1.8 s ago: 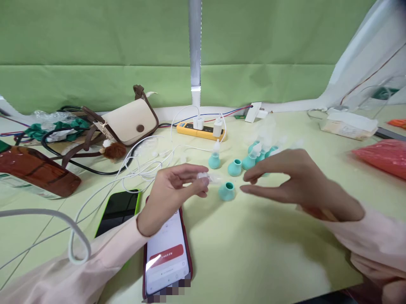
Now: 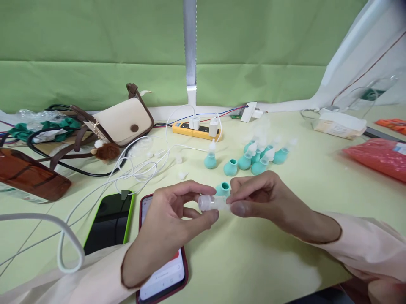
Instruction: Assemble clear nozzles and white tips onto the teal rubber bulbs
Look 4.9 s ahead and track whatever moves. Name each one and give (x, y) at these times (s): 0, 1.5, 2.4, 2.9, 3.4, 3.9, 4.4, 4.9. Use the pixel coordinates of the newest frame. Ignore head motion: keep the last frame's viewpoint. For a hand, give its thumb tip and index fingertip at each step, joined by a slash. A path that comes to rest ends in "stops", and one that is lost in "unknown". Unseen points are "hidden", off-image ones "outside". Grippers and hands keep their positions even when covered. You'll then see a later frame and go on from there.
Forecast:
clear plastic nozzle: (214, 203) (213, 206) (217, 207) (165, 157) (176, 161) (181, 167) (177, 159) (177, 169)
left hand: (222, 219)/(219, 195) (225, 219)/(226, 197) (227, 217)/(226, 195) (179, 156)/(176, 157) (183, 155)/(181, 166) (185, 157)/(187, 167) (174, 146)/(181, 167) (184, 161)/(186, 166)
right hand: (231, 213)/(228, 210) (224, 224)/(219, 201) (228, 228)/(222, 206) (232, 167)/(233, 150) (232, 165)/(230, 159) (231, 164)/(229, 162) (231, 164)/(228, 165) (228, 166)/(226, 165)

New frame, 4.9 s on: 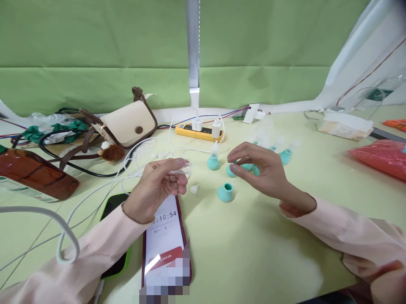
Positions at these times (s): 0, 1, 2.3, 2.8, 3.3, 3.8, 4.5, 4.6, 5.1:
clear plastic nozzle: (181, 170) (191, 174) (202, 184) (206, 192) (206, 195) (206, 210) (208, 205) (214, 217) (210, 212)
teal rubber bulb: (226, 193) (226, 193) (238, 175) (242, 196) (241, 198) (246, 207) (248, 210) (258, 215) (249, 209)
left hand: (188, 162)/(190, 167) (190, 163)/(204, 163) (205, 182)/(207, 177) (210, 187)/(209, 186) (216, 201)/(211, 193) (210, 224)/(214, 206) (217, 211)/(190, 233) (221, 224)/(201, 237) (221, 216)/(199, 229)
right hand: (231, 167)/(229, 166) (193, 195)/(190, 188) (226, 190)/(223, 173) (225, 200)/(226, 188) (222, 211)/(218, 189) (225, 233)/(230, 198) (231, 225)/(231, 204) (237, 236)/(238, 203) (239, 218)/(237, 210)

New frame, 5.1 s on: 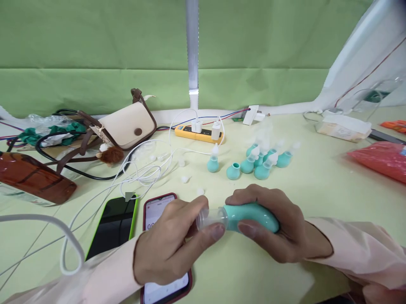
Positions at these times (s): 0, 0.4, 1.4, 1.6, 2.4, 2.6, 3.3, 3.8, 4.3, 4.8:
clear plastic nozzle: (211, 220) (206, 199) (219, 193) (226, 202) (231, 227) (232, 224) (233, 243) (231, 240) (228, 224) (230, 225)
teal rubber bulb: (252, 218) (233, 199) (243, 206) (249, 201) (260, 230) (262, 234) (264, 241) (260, 246) (256, 244) (260, 251)
white cone tip: (201, 192) hidden hidden hidden (206, 222) (211, 220) (214, 245) (216, 238) (212, 217) (213, 212)
left hand: (222, 223)/(200, 237) (215, 211)/(204, 217) unknown
right hand: (242, 227)/(239, 218) (218, 225)/(218, 204) (228, 197)/(218, 204) (229, 225)/(226, 213) (230, 245)/(227, 222) (231, 234)/(228, 209) (237, 270)/(231, 251) (230, 254)/(224, 228) (234, 216)/(225, 250) (222, 208)/(229, 252)

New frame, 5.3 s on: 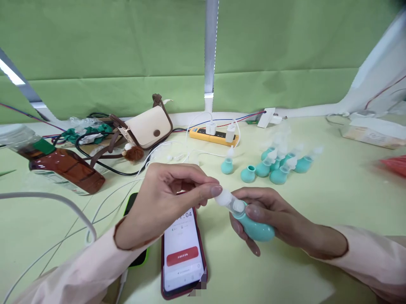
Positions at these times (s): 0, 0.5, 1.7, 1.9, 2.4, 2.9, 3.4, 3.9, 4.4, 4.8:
clear plastic nozzle: (236, 205) (238, 201) (263, 125) (254, 138) (254, 143) (254, 149) stops
teal rubber bulb: (257, 226) (255, 219) (253, 140) (251, 151) (251, 157) stops
white cone tip: (223, 197) (226, 191) (269, 114) (267, 119) (262, 131) (257, 143) stops
teal rubber bulb: (248, 174) (248, 174) (248, 174) (248, 174) (248, 174) (249, 174) (240, 229) (245, 222) stops
white cone tip: hidden hidden hidden hidden hidden (187, 160) (207, 172) (215, 174) (220, 181) (186, 148)
left hand: (222, 190)/(225, 194) (224, 188)/(225, 189) (206, 191)/(213, 181) unknown
right hand: (243, 210)/(225, 208) (242, 201)/(228, 206) (257, 135)/(259, 109) (247, 142)/(247, 137) (249, 148)/(246, 140) (248, 180)/(242, 174) (249, 240)/(232, 228) (252, 186)/(249, 185) (252, 186)/(254, 191) (250, 189)/(252, 192)

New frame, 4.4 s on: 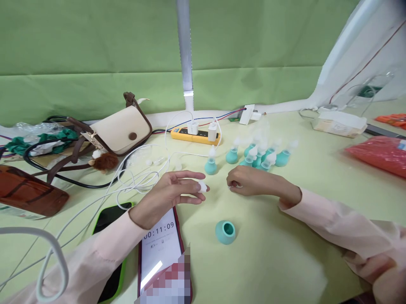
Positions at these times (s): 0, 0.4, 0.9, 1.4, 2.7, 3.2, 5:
white cone tip: (201, 186) (160, 153) hidden hidden (198, 195) stops
clear plastic nozzle: (178, 165) (178, 165) (178, 165) (178, 159) (221, 213) (224, 222) (234, 233)
left hand: (204, 184)/(207, 177) (167, 155)/(166, 139) (157, 150)/(156, 150) (186, 173)/(183, 164) (219, 228)/(223, 203) (221, 242)/(229, 217) unknown
right hand: (236, 186)/(239, 191) (235, 189)/(237, 192) (235, 190)/(237, 193) (233, 192)/(230, 194) (235, 219)/(238, 222) (245, 233)/(238, 240) (239, 255)/(234, 221)

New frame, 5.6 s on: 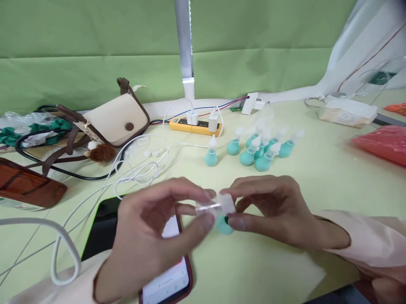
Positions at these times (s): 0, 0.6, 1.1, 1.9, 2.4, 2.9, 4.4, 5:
clear plastic nozzle: (216, 207) (214, 205) (216, 197) (228, 180) (230, 198) (259, 216) (240, 217) (242, 230)
left hand: (208, 215)/(215, 203) (215, 218)/(217, 207) (215, 201)/(213, 191) (209, 211)/(218, 198) (226, 235)/(233, 225) (228, 245)/(228, 229) (226, 235)/(224, 214) (224, 240)/(213, 244)
right hand: (231, 228)/(223, 202) (226, 222)/(216, 195) (219, 210)/(213, 194) (229, 175)/(222, 177) (229, 213)/(214, 187) (253, 248)/(242, 206) (230, 234)/(229, 218) (249, 252)/(225, 230)

